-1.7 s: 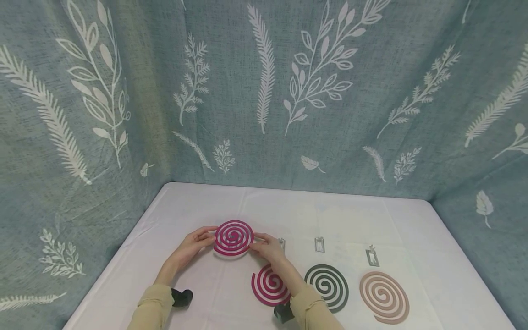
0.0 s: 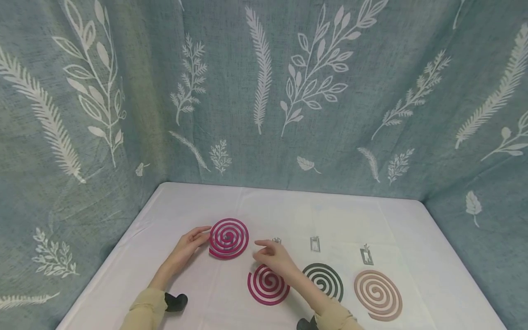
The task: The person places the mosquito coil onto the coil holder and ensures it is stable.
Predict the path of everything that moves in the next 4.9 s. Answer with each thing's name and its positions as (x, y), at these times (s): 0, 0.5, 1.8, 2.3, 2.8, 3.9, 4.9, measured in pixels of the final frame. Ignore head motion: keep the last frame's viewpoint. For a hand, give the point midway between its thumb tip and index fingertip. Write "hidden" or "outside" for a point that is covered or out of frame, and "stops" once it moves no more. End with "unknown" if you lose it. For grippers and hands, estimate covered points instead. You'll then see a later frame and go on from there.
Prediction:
left hand: (201, 228) (186, 226) (238, 238) (249, 265) (248, 274) stops
right hand: (245, 246) (259, 250) (280, 263) (275, 270) (276, 274) stops

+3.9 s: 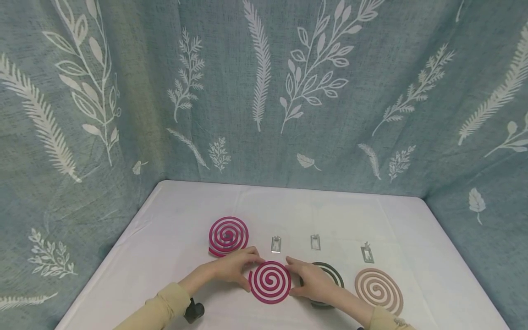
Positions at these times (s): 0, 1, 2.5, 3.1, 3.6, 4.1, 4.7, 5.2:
magenta mosquito coil: (270, 281) (270, 281) (271, 264) (276, 241) (279, 226) (281, 214) (282, 209) (281, 208)
left hand: (250, 272) (249, 272) (249, 258) (251, 237) (251, 223) (250, 216) (253, 211) (253, 211)
right hand: (274, 277) (273, 275) (280, 257) (284, 238) (285, 226) (289, 216) (287, 212) (285, 212)

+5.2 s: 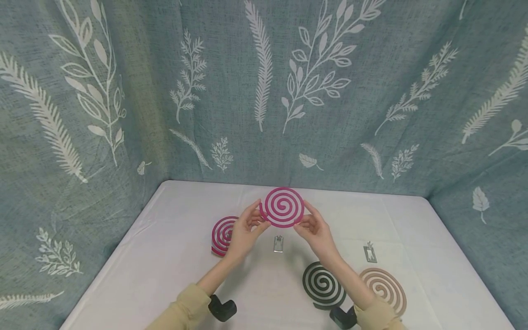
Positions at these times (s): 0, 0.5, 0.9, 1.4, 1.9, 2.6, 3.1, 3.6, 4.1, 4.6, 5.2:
magenta mosquito coil: (283, 207) (282, 211) (281, 215) (281, 223) (281, 228) (281, 234) stops
left hand: (255, 210) (255, 213) (255, 217) (256, 224) (256, 231) (256, 235) stops
right hand: (287, 211) (285, 215) (285, 217) (285, 224) (284, 230) (283, 234) stops

